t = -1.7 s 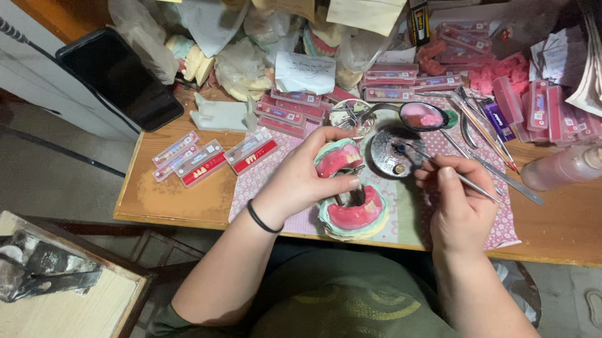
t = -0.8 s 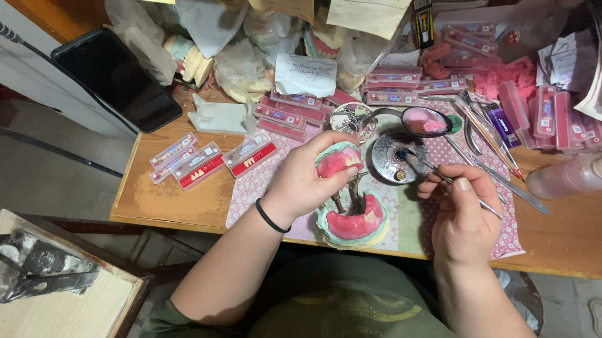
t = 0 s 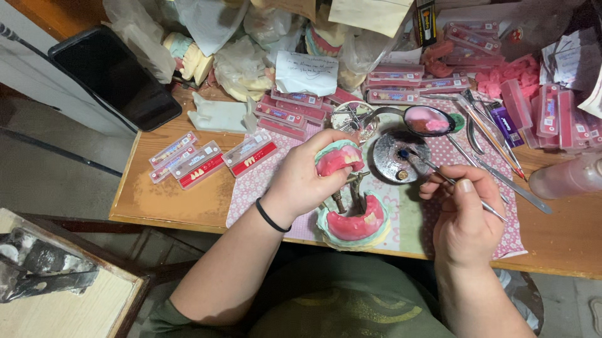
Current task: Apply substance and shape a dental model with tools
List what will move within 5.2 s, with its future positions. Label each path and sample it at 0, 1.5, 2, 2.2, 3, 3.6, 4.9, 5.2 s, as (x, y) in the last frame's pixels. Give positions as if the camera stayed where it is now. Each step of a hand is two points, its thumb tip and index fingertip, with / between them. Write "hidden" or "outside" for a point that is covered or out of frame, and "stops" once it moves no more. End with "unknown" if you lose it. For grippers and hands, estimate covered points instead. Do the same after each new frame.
metal wax carving tool: (455, 184) (390, 221) (389, 221) (397, 220) (424, 175) (354, 162) (513, 144) (400, 221)
left hand: (342, 172)/(355, 143) (349, 170)/(355, 140) (346, 172)/(354, 139) (345, 174)/(354, 139) (346, 175)/(353, 141) (352, 173)/(351, 141) (353, 185)/(355, 146) (349, 173)/(353, 139)
right hand: (462, 181)/(448, 173) (389, 220)/(370, 201) (382, 219)/(365, 201) (383, 213)/(364, 198) (385, 160)/(375, 185) (365, 178)/(343, 177) (506, 134)/(504, 79) (392, 223)/(376, 200)

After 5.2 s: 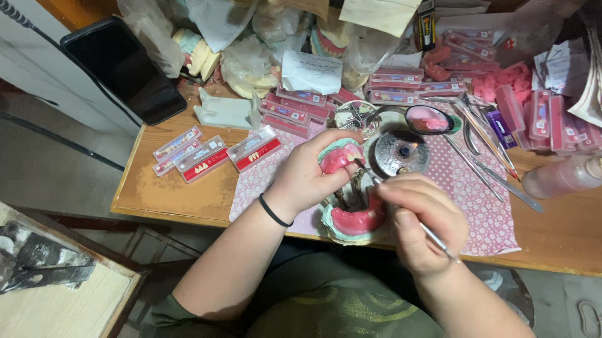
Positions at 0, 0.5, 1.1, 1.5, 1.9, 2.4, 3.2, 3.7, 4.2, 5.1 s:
hinged dental model with pink wax gums: (350, 192) (355, 192) (377, 201) (377, 199) (376, 199) (372, 200) stops
metal wax carving tool: (407, 211) (431, 195) (455, 178) (454, 176) (442, 199) (411, 205) (412, 205) (413, 212) (435, 206) (420, 210)
left hand: (356, 167)/(360, 134) (352, 166)/(351, 139) (374, 185)/(373, 152) (375, 180)/(373, 148) (372, 176)/(373, 146) (368, 178)/(372, 146) (365, 179)/(371, 148) (367, 178)/(370, 149) (366, 185)/(371, 149) (363, 180)/(371, 147)
right hand: (399, 212)/(383, 192) (416, 194)/(421, 174) (448, 166)/(446, 162) (449, 169)/(444, 162) (440, 207)/(429, 187) (407, 209)/(391, 193) (411, 210)/(395, 199) (406, 217)/(389, 202) (410, 195)/(426, 200) (394, 202)/(409, 207)

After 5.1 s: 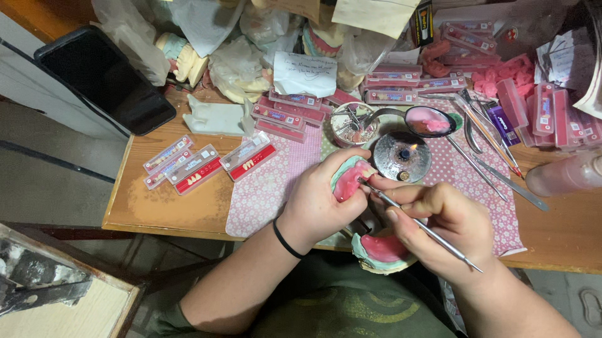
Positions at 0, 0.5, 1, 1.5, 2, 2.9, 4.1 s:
metal wax carving tool: (420, 225) (418, 229) (425, 230) (405, 152) (412, 195) (405, 191) (540, 128)
left hand: (360, 191)/(367, 156) (360, 191)/(365, 156) (363, 191)/(365, 157) (370, 192)/(364, 156) (364, 198)/(362, 158) (368, 201)/(367, 163) (365, 193)/(361, 152)
right hand: (393, 217)/(409, 222) (388, 218)/(407, 222) (386, 219)/(411, 220) (365, 175)/(387, 176) (362, 183)/(367, 175) (385, 181)/(380, 181) (520, 108)/(533, 106)

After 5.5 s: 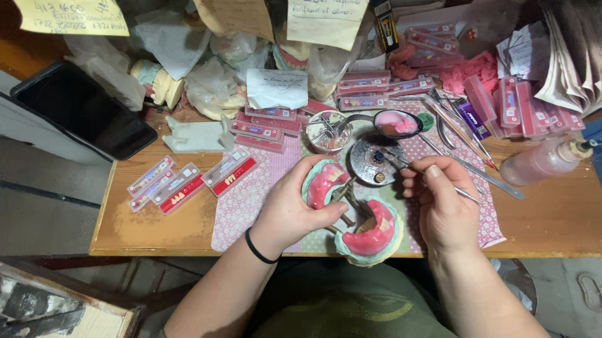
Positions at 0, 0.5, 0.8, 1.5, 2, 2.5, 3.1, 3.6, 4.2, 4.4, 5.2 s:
metal wax carving tool: (432, 176) (433, 178) (434, 179) (431, 181) (431, 180) (431, 180) (378, 213) (373, 210) (373, 212) (375, 213) (452, 151)
right hand: (429, 169)/(416, 164) (430, 174)/(420, 166) (434, 174)/(424, 168) (428, 179)/(423, 171) (430, 176)/(425, 170) (429, 176)/(426, 170) (390, 233)/(370, 211) (385, 227)/(367, 206) (386, 228)/(367, 205) (389, 230)/(366, 204) (467, 155)/(461, 143)

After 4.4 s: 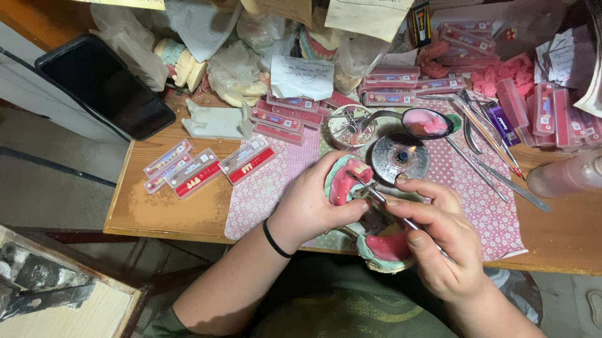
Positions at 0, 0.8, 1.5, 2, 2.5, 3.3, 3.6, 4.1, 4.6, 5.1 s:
metal wax carving tool: (401, 216) (488, 157) (496, 138) (493, 135) (497, 144) (497, 139) (492, 144) (493, 142) (487, 139) (432, 197)
right hand: (417, 236)/(391, 206) (506, 163)/(498, 150) (515, 131)/(493, 129) (521, 129)/(495, 126) (516, 136)/(496, 135) (529, 138)/(503, 133) (506, 140)/(492, 137) (514, 138)/(495, 134) (514, 135)/(490, 131) (453, 207)/(429, 191)

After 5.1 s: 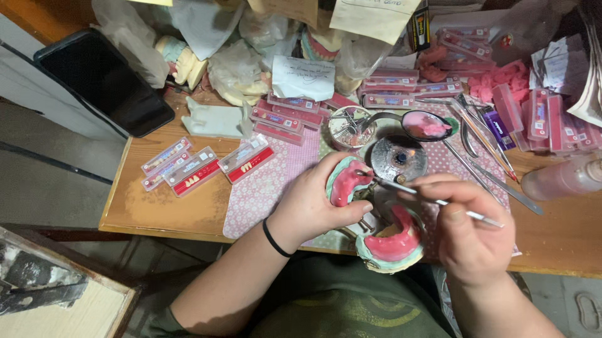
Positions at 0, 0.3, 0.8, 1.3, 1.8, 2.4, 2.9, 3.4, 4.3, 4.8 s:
hinged dental model with pink wax gums: (373, 213) (373, 214) (370, 214) (372, 213) (354, 204) (348, 204) (351, 202) stops
metal wax carving tool: (431, 198) (422, 215) (406, 223) (463, 215) (507, 170) (472, 194) (464, 193) (472, 193) (470, 182) (463, 185)
left hand: (364, 208)/(353, 160) (365, 208)/(354, 161) (361, 208)/(355, 162) (362, 205)/(351, 158) (344, 195)/(360, 152) (339, 192)/(360, 151) (338, 207)/(331, 149) (205, 161)/(209, 150) (183, 194)/(188, 191) (192, 181)/(197, 184)
right hand: (452, 208)/(428, 192) (432, 229)/(415, 211) (407, 239)/(394, 218) (461, 220)/(443, 203) (516, 167)/(510, 161) (465, 193)/(466, 186) (465, 186)/(457, 182) (496, 191)/(481, 190) (483, 170)/(476, 194) (476, 179)/(464, 174)

